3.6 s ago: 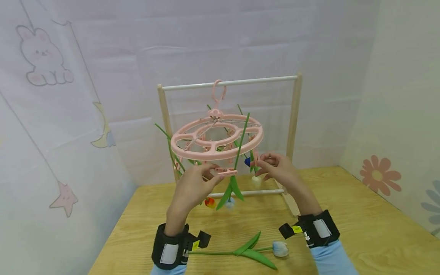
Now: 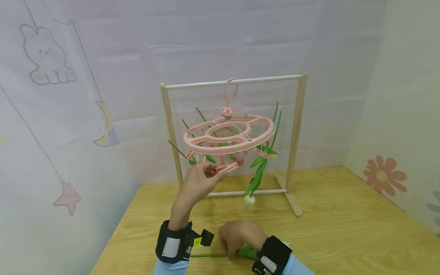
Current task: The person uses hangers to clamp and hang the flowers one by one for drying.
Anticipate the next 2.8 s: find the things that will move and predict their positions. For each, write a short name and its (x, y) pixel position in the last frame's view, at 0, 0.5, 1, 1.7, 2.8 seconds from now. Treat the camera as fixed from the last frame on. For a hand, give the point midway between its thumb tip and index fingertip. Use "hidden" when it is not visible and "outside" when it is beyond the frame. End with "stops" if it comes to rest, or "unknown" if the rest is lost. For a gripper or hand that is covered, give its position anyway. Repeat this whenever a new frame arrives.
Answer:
white and pale blue tulip: (237, 254) (248, 229) (251, 198) (240, 169) (238, 166)
right hand: (234, 260) (251, 234) (256, 195) (243, 164) (244, 161)

